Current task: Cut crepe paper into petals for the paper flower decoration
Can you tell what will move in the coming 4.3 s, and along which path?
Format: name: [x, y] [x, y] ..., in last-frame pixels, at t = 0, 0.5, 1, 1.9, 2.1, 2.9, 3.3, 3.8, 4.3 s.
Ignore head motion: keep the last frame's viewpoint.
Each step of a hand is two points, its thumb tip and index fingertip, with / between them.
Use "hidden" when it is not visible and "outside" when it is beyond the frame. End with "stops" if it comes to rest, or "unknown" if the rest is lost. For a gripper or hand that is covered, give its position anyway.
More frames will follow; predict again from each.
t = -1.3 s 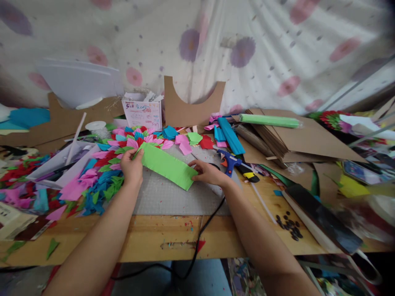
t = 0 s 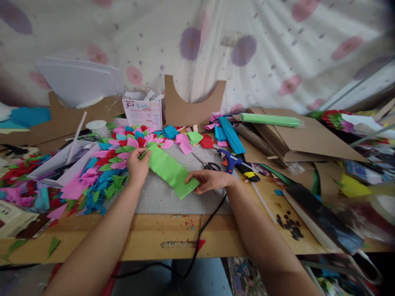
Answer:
green crepe paper strip: [172, 172] [174, 169] [173, 171] [174, 170] [173, 170] [186, 168] [182, 179] [184, 177] [185, 180]
left hand: [150, 151]/[148, 150] [157, 154]/[156, 152] [155, 153]/[154, 152] [161, 154]/[158, 152] [161, 153]/[157, 152] [187, 178]/[190, 176] [181, 175]/[181, 165] [181, 172]/[180, 170] [186, 171]/[183, 173]
right hand: [196, 195]/[185, 186] [191, 177]/[192, 177] [190, 179]/[188, 179] [186, 176]/[183, 168] [185, 177]/[186, 176] [191, 160]/[195, 158] [184, 174]/[187, 171] [187, 171]/[189, 171] [189, 173]/[187, 173]

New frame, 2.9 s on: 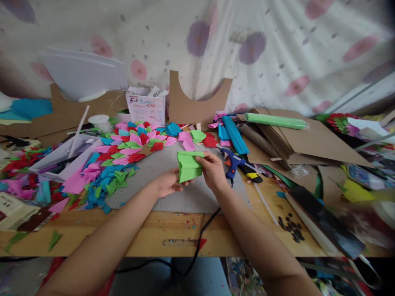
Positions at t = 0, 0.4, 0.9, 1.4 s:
green crepe paper strip: [189, 166] [184, 177] [187, 175] [188, 179]
left hand: [190, 177]/[192, 175] [184, 173]/[184, 164] [184, 170]/[183, 168] [189, 169]/[186, 171]
right hand: [195, 158]/[198, 157] [188, 173]/[191, 170] [190, 170]/[192, 169] [191, 172]/[190, 171]

